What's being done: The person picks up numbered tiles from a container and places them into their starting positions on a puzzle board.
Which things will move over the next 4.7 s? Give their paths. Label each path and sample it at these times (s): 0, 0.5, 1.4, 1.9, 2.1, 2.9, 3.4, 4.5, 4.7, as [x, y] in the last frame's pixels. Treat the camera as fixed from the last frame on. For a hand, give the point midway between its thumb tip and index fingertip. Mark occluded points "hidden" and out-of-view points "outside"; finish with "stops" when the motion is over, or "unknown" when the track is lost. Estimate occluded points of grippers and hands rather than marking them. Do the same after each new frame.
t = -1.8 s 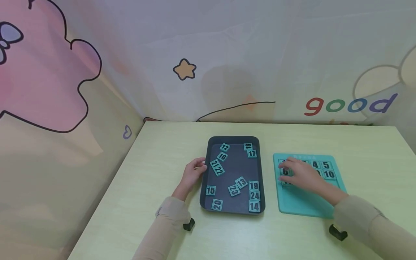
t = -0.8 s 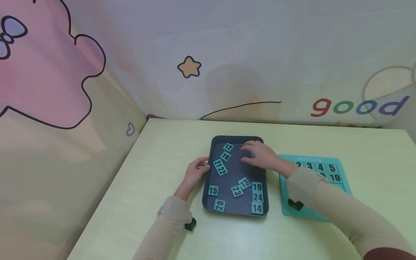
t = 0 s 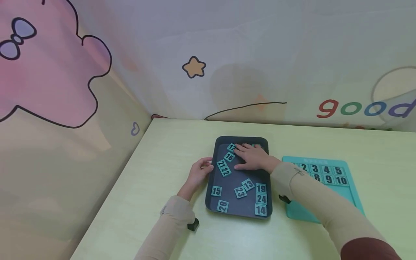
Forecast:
teal number tile 12: [232, 147] [236, 152] [242, 159] [242, 164] [243, 165] [266, 175] [290, 174] [308, 187] [308, 187]
right hand: [235, 156] [239, 159] [243, 158] [244, 162] [244, 163] [266, 172] [288, 171] [304, 182] [304, 183]

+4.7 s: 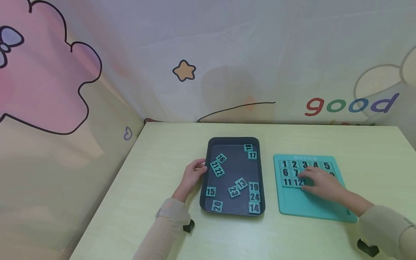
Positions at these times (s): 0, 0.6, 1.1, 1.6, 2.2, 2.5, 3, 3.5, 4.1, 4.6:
teal number tile 13: [241, 184] [241, 184] [241, 184] [241, 184] [241, 184] [241, 183] [242, 184] [245, 178] [271, 167] [296, 171]
right hand: [295, 179] [290, 172] [278, 159] [258, 159] [245, 171] [241, 178] [241, 180] [245, 175] [269, 165] [293, 169]

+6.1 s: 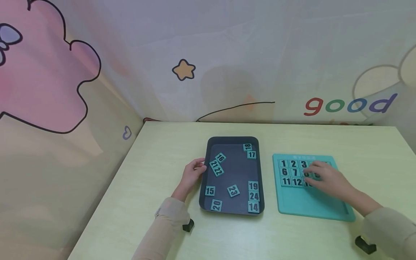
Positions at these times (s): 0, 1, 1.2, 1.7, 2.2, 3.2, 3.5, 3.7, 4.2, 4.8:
teal number tile 14: [254, 207] [254, 207] [254, 207] [253, 207] [253, 207] [249, 188] [248, 188] [248, 188] [243, 189] [242, 188]
teal number tile 19: [253, 186] [253, 186] [253, 186] [253, 186] [253, 186] [251, 169] stops
right hand: [298, 174] [257, 187] [253, 192] [250, 200] [248, 201] [245, 185] [241, 185] [242, 184] [238, 185] [243, 184]

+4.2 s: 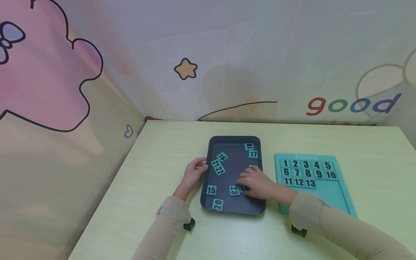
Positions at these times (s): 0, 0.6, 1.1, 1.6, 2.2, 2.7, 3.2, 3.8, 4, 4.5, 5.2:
teal number tile 14: [244, 188] [244, 187] [263, 177] [291, 173] [317, 178] [322, 183] stops
right hand: [240, 185] [244, 183] [262, 174] [288, 171] [312, 174] [316, 179] [313, 180] [287, 170] [276, 169] [253, 173] [230, 180]

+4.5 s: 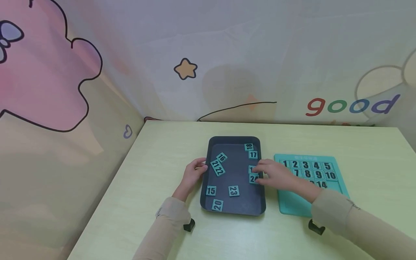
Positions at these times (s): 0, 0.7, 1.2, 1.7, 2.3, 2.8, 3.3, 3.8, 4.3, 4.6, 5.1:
teal number tile 15: [211, 191] [211, 191] [211, 191] [211, 191] [217, 189] [229, 190] [250, 188] [278, 184] [310, 181] [324, 182] [335, 184]
right hand: [253, 174] [230, 181] [219, 184] [213, 186] [218, 185] [230, 186] [250, 185] [275, 180] [304, 177] [318, 178] [326, 180]

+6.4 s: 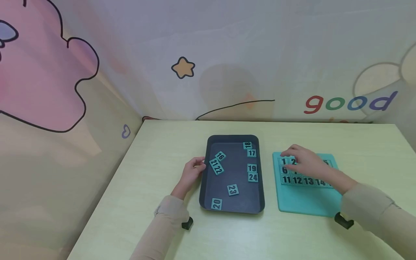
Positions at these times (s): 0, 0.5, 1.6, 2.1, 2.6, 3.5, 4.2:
teal number tile 16: [220, 156] [220, 156] [220, 156] [221, 157] [223, 157] [241, 154] [269, 165]
right hand: [279, 160] [248, 153] [220, 151] [220, 157] [223, 154] [241, 152] [267, 163]

